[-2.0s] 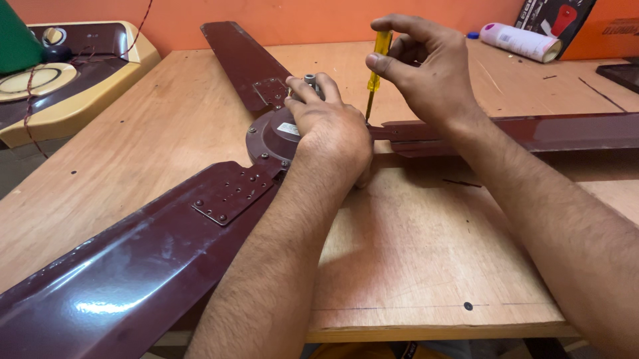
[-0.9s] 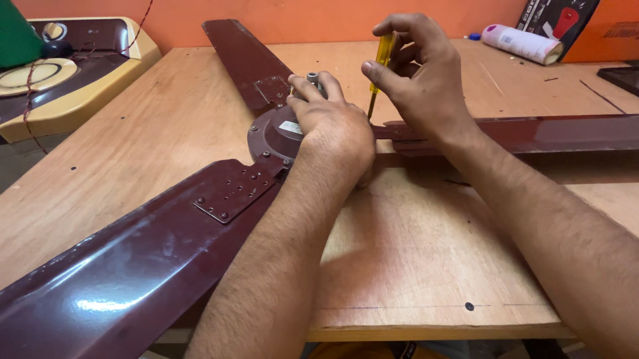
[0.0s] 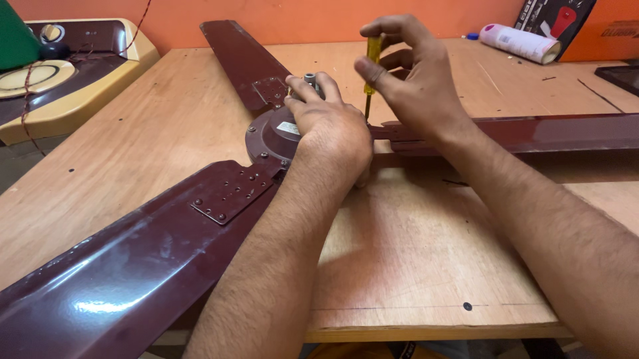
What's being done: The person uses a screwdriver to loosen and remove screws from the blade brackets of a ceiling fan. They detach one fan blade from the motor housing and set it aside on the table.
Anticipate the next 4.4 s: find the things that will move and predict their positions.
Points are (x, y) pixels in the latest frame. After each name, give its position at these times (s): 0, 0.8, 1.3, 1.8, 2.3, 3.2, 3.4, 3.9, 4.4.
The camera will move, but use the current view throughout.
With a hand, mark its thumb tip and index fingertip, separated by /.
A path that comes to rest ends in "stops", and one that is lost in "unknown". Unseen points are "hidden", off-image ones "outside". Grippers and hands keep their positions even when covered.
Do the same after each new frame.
right hand: (362, 67)/(371, 35) (376, 55)/(390, 31) (372, 57)/(393, 35) (382, 55)/(391, 22) (377, 51)/(387, 28) (381, 48)/(387, 29) (386, 47)/(386, 25) (380, 47)/(392, 29) (373, 60)/(390, 29)

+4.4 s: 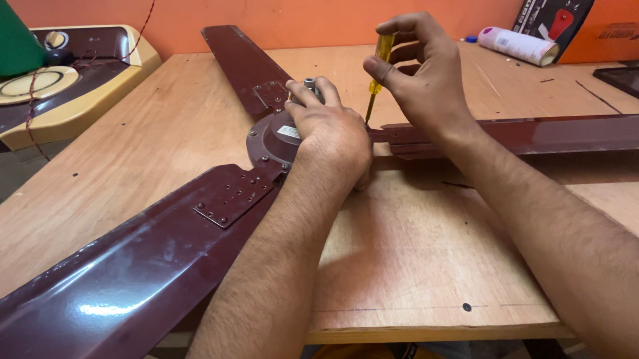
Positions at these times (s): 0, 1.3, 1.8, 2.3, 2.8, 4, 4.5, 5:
left hand: (350, 185)/(336, 116) (347, 157)/(331, 112) (346, 162)/(333, 112) (347, 167)/(333, 112) (349, 174)/(335, 113) stops
right hand: (370, 64)/(386, 34) (371, 57)/(385, 36) (374, 54)/(378, 29) (382, 51)/(385, 30) (377, 50)/(387, 37) (385, 46)/(391, 34) (377, 48)/(390, 37) (384, 48)/(388, 37)

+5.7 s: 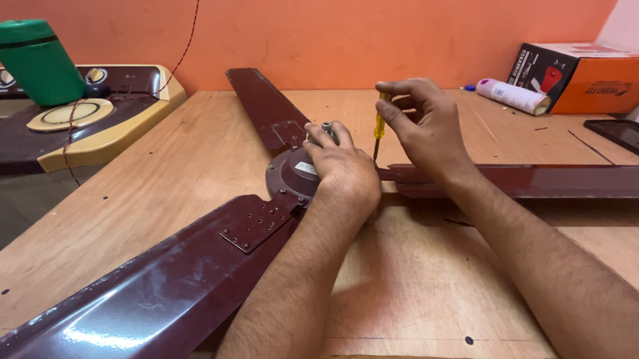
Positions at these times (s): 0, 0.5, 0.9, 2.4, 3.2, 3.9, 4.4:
right hand: (382, 104)/(382, 90) (394, 99)/(380, 89) (383, 101)/(375, 89) (393, 96)/(397, 91) (388, 97)/(401, 93) (393, 95)/(393, 89) (395, 97)/(394, 83)

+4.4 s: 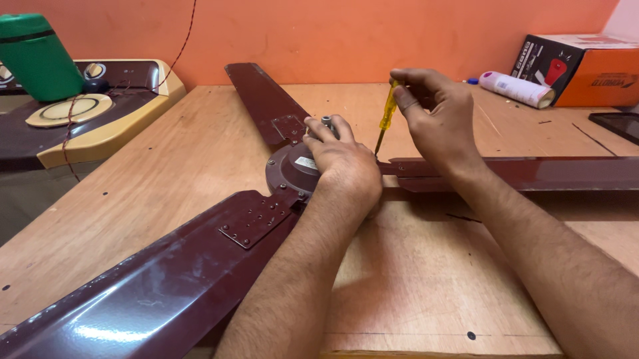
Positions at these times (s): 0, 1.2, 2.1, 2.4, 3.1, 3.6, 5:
yellow-handled screwdriver: (387, 115) (390, 116) (386, 109) (402, 102) (385, 148) (403, 141) (404, 112)
small metal screw: (375, 156) (376, 156) (375, 155) (376, 156) (381, 161) (386, 165) (411, 235)
left hand: (361, 198)/(349, 147) (357, 205)/(349, 147) (362, 209)/(350, 147) stops
right hand: (397, 90)/(395, 76) (396, 88)/(397, 79) (381, 109)/(387, 78) (382, 115)/(384, 99) (395, 157)/(377, 142) (395, 165)/(383, 163) (397, 98)/(392, 92)

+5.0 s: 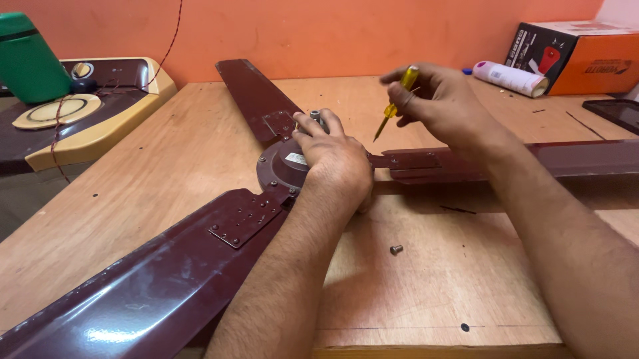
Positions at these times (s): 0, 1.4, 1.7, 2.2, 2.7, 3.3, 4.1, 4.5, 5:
yellow-handled screwdriver: (395, 103) (378, 113) (381, 114) (388, 114) (388, 112) (388, 114) (379, 120) (386, 119) (385, 122)
left hand: (354, 206)/(338, 143) (355, 209)/(340, 144) (351, 200)/(343, 141) (351, 189)/(343, 140) (352, 188)/(346, 139) (348, 197)/(344, 142) (349, 199)/(340, 143) (352, 187)/(340, 142) (350, 192)/(342, 145)
right hand: (388, 89)/(383, 83) (375, 96)/(365, 81) (410, 56)/(380, 104) (386, 74)/(394, 112) (385, 77)/(397, 111) (384, 84)/(397, 114) (402, 63)/(377, 93) (409, 59)/(387, 99) (382, 56)/(409, 105)

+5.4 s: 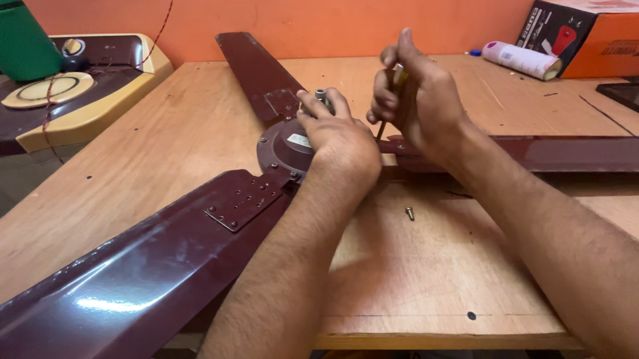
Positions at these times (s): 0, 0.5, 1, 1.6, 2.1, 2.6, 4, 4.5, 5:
right hand: (413, 32)/(390, 69) (413, 39)/(378, 68) (401, 40)/(405, 79) (372, 58)/(410, 93) (414, 23)/(388, 70) (407, 45)/(377, 67) (392, 42)/(383, 69) (392, 48)/(369, 70) (411, 30)/(404, 86)

